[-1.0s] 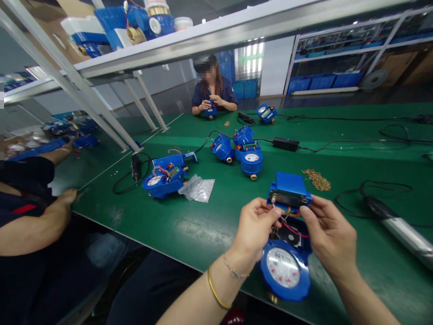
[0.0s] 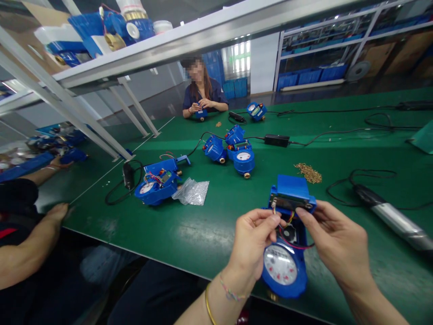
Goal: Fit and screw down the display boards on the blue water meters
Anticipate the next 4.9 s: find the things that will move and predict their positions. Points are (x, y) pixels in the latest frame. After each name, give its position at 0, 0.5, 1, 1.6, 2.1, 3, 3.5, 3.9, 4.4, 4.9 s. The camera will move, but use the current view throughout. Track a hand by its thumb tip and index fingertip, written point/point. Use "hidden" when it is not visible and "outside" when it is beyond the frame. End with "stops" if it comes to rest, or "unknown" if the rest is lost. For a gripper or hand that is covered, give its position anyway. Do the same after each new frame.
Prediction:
left hand: (287, 215)/(280, 217) (289, 216)/(279, 222) (285, 218)/(276, 222) (288, 222)/(277, 225) (286, 222)/(279, 226) (287, 219)/(282, 228) (286, 217)/(281, 228) (288, 218)/(279, 228) (287, 220)/(279, 230) (279, 219)/(278, 186)

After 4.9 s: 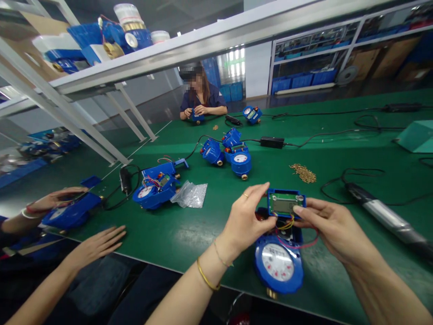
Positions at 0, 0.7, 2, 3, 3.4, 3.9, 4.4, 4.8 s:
LCD display board in blue holder: (286, 205) (274, 207) (280, 212) (273, 215) (272, 213) (276, 212) (276, 215) (277, 217)
left hand: (276, 217)/(273, 186) (273, 223)/(269, 192) (275, 227)/(277, 198) (277, 232)/(268, 198) (276, 230)/(267, 200) (278, 231)/(272, 201) (276, 235)/(273, 208) (275, 234)/(275, 206)
right hand: (292, 207)/(286, 203) (288, 230)/(288, 228) (288, 226)/(290, 228) (285, 225)/(286, 231) (282, 230)/(286, 227) (279, 226)/(280, 227) (276, 228)/(276, 227) (275, 229)/(275, 228)

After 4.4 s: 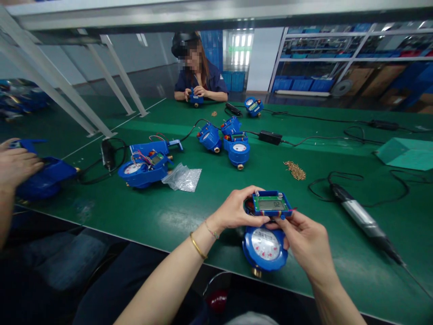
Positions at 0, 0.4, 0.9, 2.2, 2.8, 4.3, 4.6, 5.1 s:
LCD display board in blue holder: (272, 204) (273, 206) (276, 210) (275, 211) (277, 211) (272, 201) stops
left hand: (270, 223)/(269, 198) (269, 222)/(272, 196) (276, 225)/(277, 198) (292, 231)/(274, 202) (290, 229)/(276, 199) (285, 217)/(271, 192) (286, 215)/(272, 192) (283, 211)/(270, 189)
right hand: (272, 215)/(269, 216) (271, 217)/(268, 216) (275, 221)/(271, 218) (279, 223)/(275, 225) (302, 218)/(303, 232) (275, 225)/(275, 208) (271, 216)/(273, 209) (273, 214)/(274, 207)

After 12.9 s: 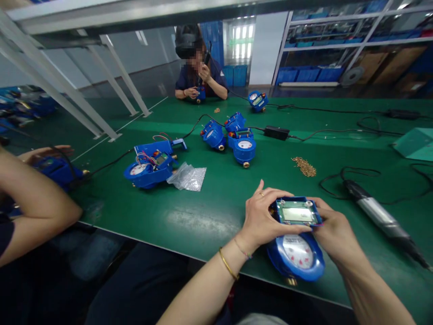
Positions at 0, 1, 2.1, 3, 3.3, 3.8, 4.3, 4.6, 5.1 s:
blue water meter with white dial: (295, 246) (295, 249) (289, 241) (287, 240) (285, 240) (286, 239) (283, 240) (289, 241) (291, 242)
LCD display board in blue holder: (297, 213) (297, 213) (284, 208) (282, 208) (279, 207) (280, 206) (279, 208) (283, 209) (285, 211)
left hand: (312, 228)/(296, 201) (308, 229)/(292, 203) (296, 223)/(283, 198) (294, 222)/(281, 197) (291, 220)/(279, 196) (291, 220)/(278, 195) (289, 220)/(278, 197) (293, 221)/(282, 199) (287, 228)/(284, 196)
right hand: (294, 218)/(295, 219) (305, 222)/(304, 218) (312, 215)/(310, 218) (305, 214)/(309, 219) (302, 212)/(300, 216) (303, 214)/(295, 213) (298, 223)/(292, 205) (298, 216)/(290, 198) (300, 219)/(292, 198)

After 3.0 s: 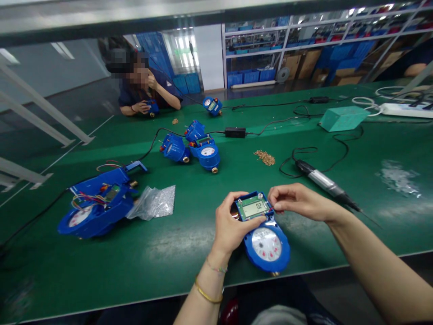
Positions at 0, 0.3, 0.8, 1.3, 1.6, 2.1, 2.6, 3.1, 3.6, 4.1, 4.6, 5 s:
blue water meter with white dial: (265, 238) (263, 239) (264, 238) (261, 239) (267, 238) (268, 238) (267, 238) (265, 237) (259, 229) (260, 231) (264, 235) (264, 236)
LCD display board in blue holder: (253, 208) (251, 207) (251, 206) (251, 208) (254, 208) (257, 210) (258, 210) (257, 210) (258, 209) (259, 209) (262, 208) (262, 209)
small brass screw: hidden hidden hidden hidden hidden hidden hidden hidden (255, 154) (251, 168) (244, 195) (244, 199)
left hand: (266, 218)/(250, 197) (263, 217)/(248, 197) (263, 217)/(247, 196) (262, 217)/(248, 198) (265, 216)/(252, 198) (261, 226)/(252, 195) (263, 227)/(250, 200) (263, 229)/(251, 203) (261, 227)/(254, 198) (262, 227)/(255, 198) (265, 226)/(254, 198) (266, 227)/(253, 199)
right hand: (272, 208)/(277, 210) (270, 206)/(269, 211) (271, 207)/(265, 208) (268, 218)/(261, 201) (267, 210)/(258, 194) (269, 213)/(260, 194) (270, 213)/(260, 195) (276, 205)/(265, 188) (255, 153)/(257, 151) (243, 153)/(247, 150) (242, 197)/(250, 197) (242, 204)/(248, 202)

